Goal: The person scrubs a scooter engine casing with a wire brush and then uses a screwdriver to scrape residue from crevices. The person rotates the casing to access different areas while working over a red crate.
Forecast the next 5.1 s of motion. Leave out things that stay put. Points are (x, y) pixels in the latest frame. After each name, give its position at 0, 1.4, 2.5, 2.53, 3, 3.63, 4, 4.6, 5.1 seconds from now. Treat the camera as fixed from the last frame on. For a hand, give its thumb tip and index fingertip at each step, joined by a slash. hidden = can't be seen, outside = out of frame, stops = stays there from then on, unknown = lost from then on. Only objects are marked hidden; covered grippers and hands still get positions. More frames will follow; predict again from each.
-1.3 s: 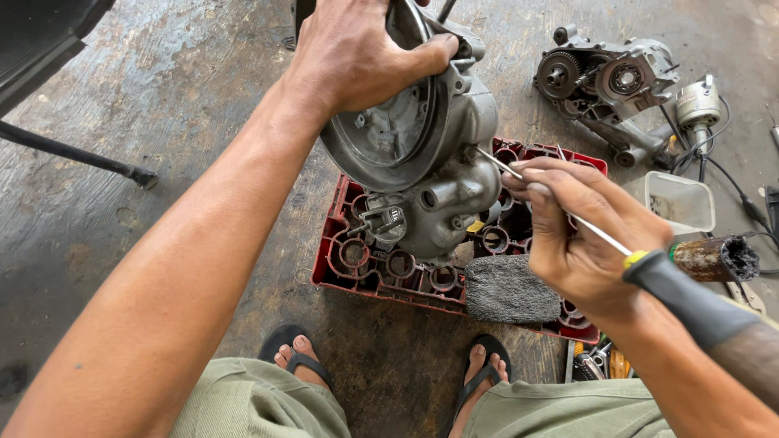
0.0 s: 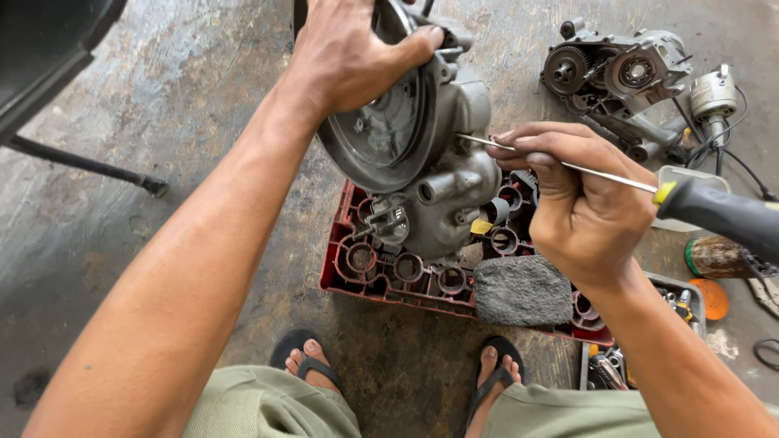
long screwdriver with black and yellow handle: (662, 193) (661, 133) (649, 175) (653, 170) (634, 189) (658, 178) (655, 158) (664, 146) (659, 122)
left hand: (434, 32)/(397, 4) (462, 70)/(411, 17) (465, 70)/(412, 20) (465, 69)/(412, 19) (464, 69)/(412, 18) (460, 70)/(411, 18) (458, 72)/(410, 20) (459, 69)/(409, 19) (450, 71)/(399, 17)
right hand: (542, 146)/(530, 146) (528, 107)/(564, 112) (533, 122)/(567, 129) (533, 121)/(568, 127) (519, 132)/(547, 140) (531, 124)/(559, 136) (521, 123)/(543, 124) (524, 119)/(543, 120) (514, 120)/(532, 118)

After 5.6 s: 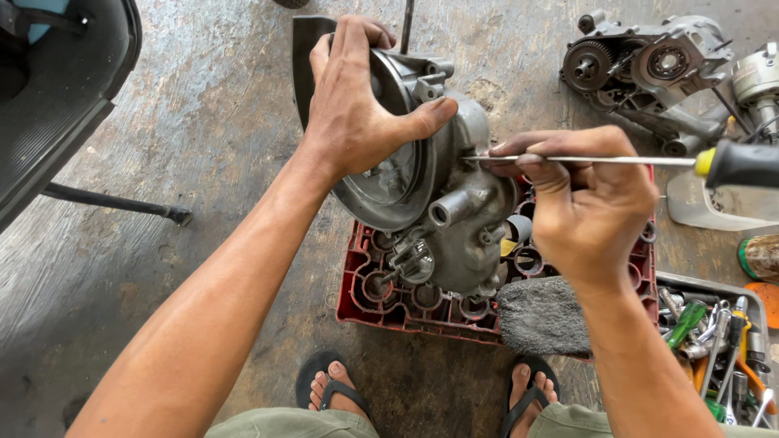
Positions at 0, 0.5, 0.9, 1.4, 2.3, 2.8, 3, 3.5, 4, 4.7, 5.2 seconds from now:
grey metal engine casing half with long stud: (420, 168) (416, 170) (414, 168) (413, 172) (410, 174) (410, 174) (410, 174) (410, 175) (411, 174) (407, 175) (401, 181)
long screwdriver with black and yellow handle: (697, 162) (683, 145) (673, 131) (676, 139) (678, 148) (696, 153) (683, 146) (669, 146) (690, 194) (647, 145) (653, 160)
left hand: (449, 107)/(387, 52) (442, 111)/(381, 52) (440, 113)/(378, 52) (438, 114)/(375, 51) (437, 115)/(375, 53) (438, 115)/(375, 54) (437, 115)/(375, 52) (435, 115)/(372, 53) (436, 116)/(373, 54) (433, 118)/(368, 56) (427, 125)/(363, 60)
right hand: (523, 149)/(539, 152) (516, 150)/(526, 150) (518, 144)/(519, 145) (514, 152)/(522, 149) (516, 149)/(527, 149) (520, 148)/(530, 155) (516, 143)/(528, 152) (514, 145)/(524, 153) (520, 158)/(535, 167) (500, 155)/(499, 162) (492, 154)/(496, 166)

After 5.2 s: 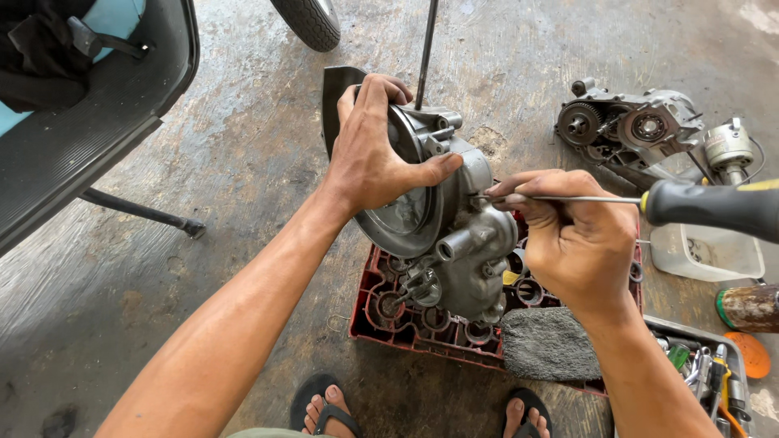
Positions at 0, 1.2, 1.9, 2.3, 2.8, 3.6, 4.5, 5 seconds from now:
grey metal engine casing half with long stud: (430, 207) (428, 208) (426, 208) (425, 208) (423, 208) (414, 194) (430, 216) (440, 231)
long screwdriver with black and yellow handle: (643, 201) (605, 191) (607, 181) (640, 162) (601, 149) (559, 177) (590, 280) (632, 337)
left hand: (457, 162)/(406, 105) (459, 161)/(404, 107) (458, 162)/(402, 106) (456, 163)/(401, 106) (456, 165)/(400, 106) (442, 182)/(384, 110) (466, 244)/(405, 157) (473, 247)/(415, 159)
right hand: (514, 189)/(518, 198) (507, 197)/(509, 200) (512, 195)/(504, 192) (516, 185)/(515, 185) (516, 200)/(494, 197) (473, 194)/(468, 210) (500, 272)/(497, 278) (508, 300)/(515, 300)

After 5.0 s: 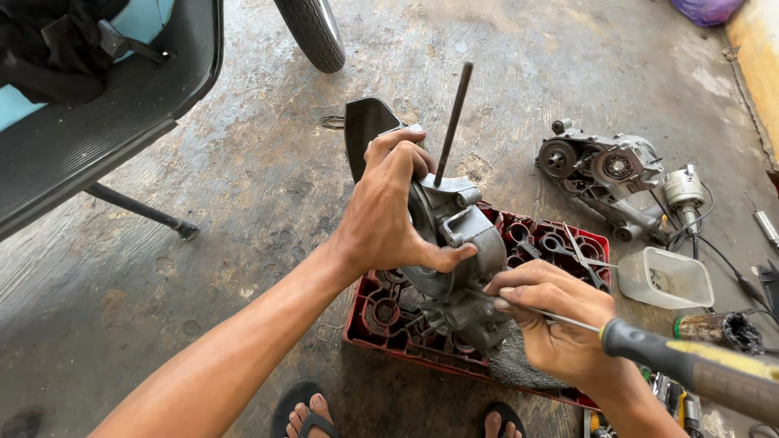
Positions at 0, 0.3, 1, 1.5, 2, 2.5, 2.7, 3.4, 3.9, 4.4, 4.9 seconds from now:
long screwdriver with black and yellow handle: (602, 332) (612, 323) (615, 297) (603, 309) (612, 318) (611, 320) (605, 323) (617, 320) (600, 322) (597, 320) (604, 321)
right hand: (501, 301)/(507, 301) (504, 294)/(513, 301) (500, 282)/(501, 295) (496, 284)/(501, 296) stops

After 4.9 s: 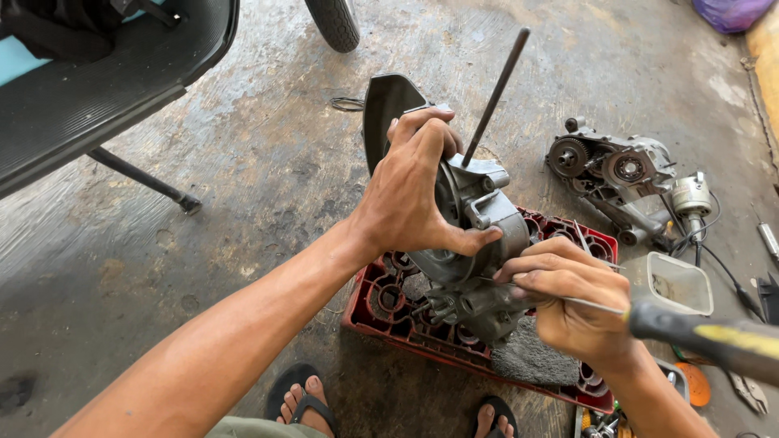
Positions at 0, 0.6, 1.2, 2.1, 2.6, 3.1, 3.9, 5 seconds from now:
long screwdriver with black and yellow handle: (629, 315) (606, 295) (640, 301) (622, 296) (609, 279) (607, 268) (623, 281) (624, 305)

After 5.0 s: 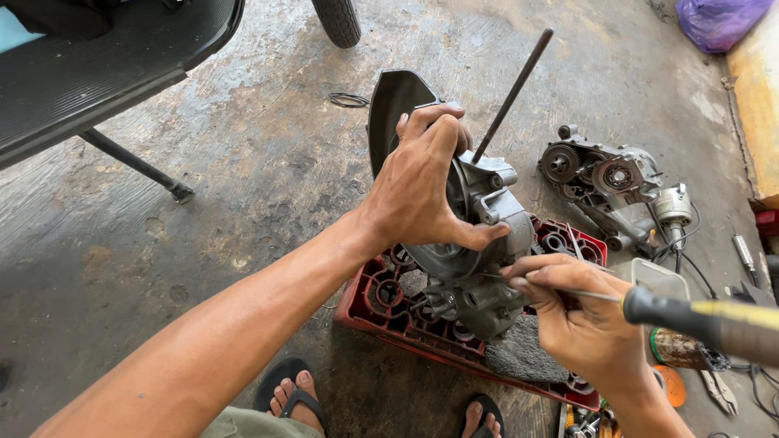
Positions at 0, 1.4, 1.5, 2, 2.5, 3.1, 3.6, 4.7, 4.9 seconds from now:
long screwdriver with black and yellow handle: (626, 301) (650, 288) (609, 292) (627, 291) (640, 296) (695, 309) (669, 312) (664, 300) (660, 293)
right hand: (522, 280)/(534, 284) (521, 280)/(533, 280) (522, 282)/(533, 278) (527, 272)/(540, 277) (529, 281)/(543, 281) (540, 275)/(555, 275) (548, 266)/(570, 274) (550, 267)/(560, 276) (545, 266)/(553, 276)

